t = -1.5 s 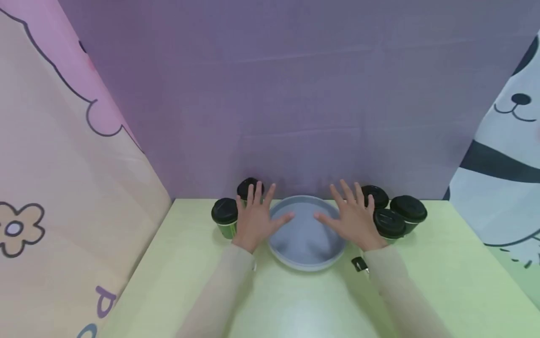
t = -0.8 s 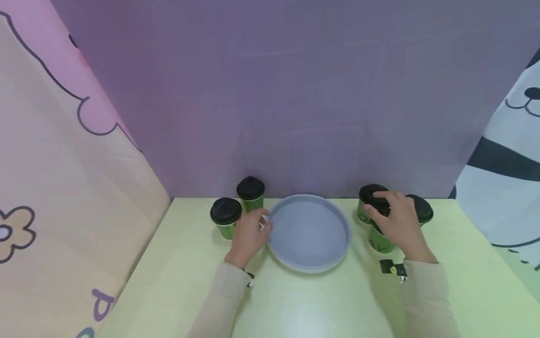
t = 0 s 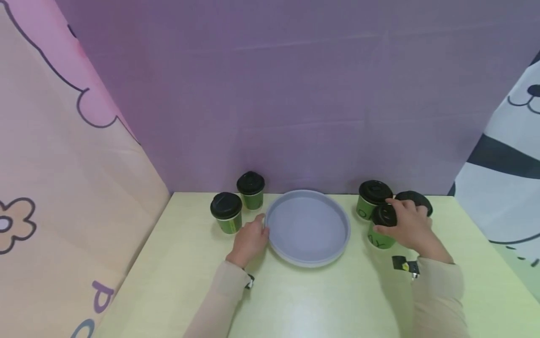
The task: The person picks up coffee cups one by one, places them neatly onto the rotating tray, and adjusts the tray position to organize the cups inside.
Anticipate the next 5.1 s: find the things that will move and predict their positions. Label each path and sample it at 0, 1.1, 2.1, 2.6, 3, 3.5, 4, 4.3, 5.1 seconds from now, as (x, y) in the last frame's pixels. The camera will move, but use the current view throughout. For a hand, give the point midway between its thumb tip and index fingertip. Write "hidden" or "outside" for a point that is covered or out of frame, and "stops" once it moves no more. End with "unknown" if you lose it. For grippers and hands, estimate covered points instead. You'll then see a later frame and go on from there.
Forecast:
green lettered cup with black lid: (385, 226) (383, 222) (360, 211) (339, 214) (328, 217) (314, 223) (301, 226) (295, 226) (289, 227)
right hand: (382, 213) (384, 211) (363, 200) (340, 206) (326, 210) (310, 219) (297, 224) (292, 225) (288, 225)

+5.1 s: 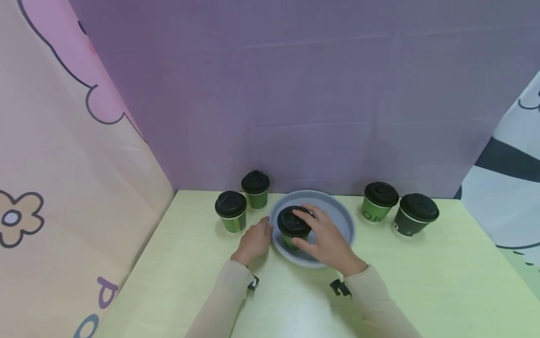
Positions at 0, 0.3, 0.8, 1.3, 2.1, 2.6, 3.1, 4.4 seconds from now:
right hand: (293, 225) (291, 226) (306, 216) (360, 198) (414, 196) (412, 199) (414, 203) (417, 193)

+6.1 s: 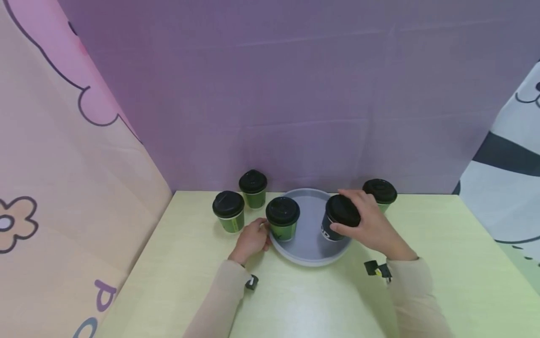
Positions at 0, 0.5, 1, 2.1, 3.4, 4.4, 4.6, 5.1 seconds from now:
black cup with black lid: (340, 217) (325, 224) (320, 227) (307, 230) (303, 230) (296, 225) stops
right hand: (335, 208) (317, 218) (311, 224) (301, 227) (307, 217) (367, 197) (376, 195) (377, 197)

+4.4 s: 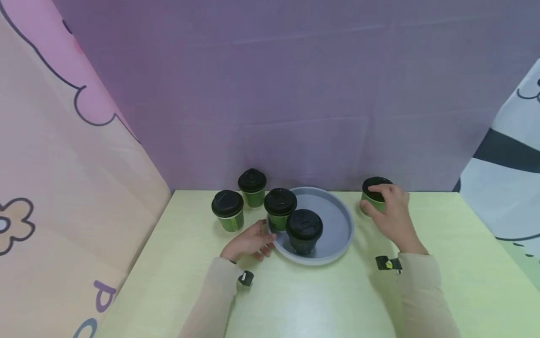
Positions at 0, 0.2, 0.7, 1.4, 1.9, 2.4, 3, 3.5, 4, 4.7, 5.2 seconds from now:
green lettered cup with black lid: (376, 196) (376, 196) (376, 196) (377, 199) (376, 199) (375, 200) (376, 200) (374, 197) (366, 197) (340, 212) (327, 220)
right hand: (367, 196) (376, 194) (377, 195) (378, 197) (378, 195) (379, 194) (376, 196) (375, 191) (366, 191) (339, 206) (324, 216)

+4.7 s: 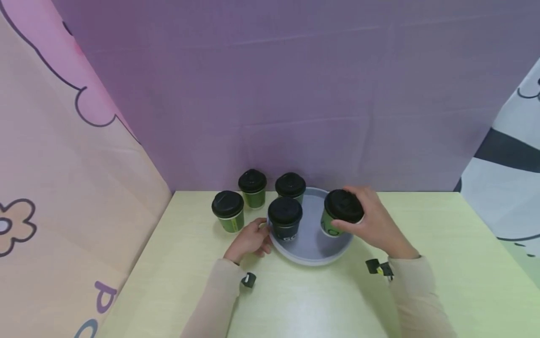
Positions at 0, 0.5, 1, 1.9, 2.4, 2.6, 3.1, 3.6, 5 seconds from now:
green lettered cup with black lid: (341, 212) (327, 220) (317, 226) (305, 231) (301, 230) (300, 230) (299, 230) (289, 228) (289, 228)
right hand: (340, 206) (324, 216) (315, 224) (304, 231) (300, 231) (299, 231) (298, 228) (343, 206) (351, 222)

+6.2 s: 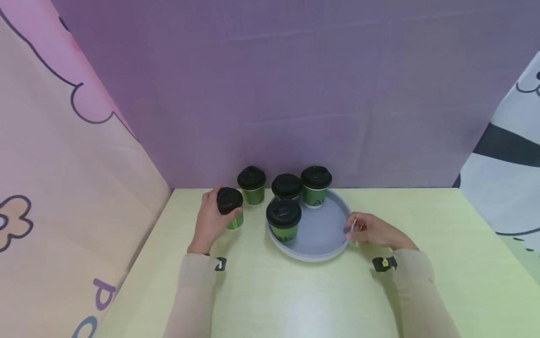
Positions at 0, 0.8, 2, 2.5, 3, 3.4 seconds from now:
right hand: (348, 234) (345, 234) (351, 216) stops

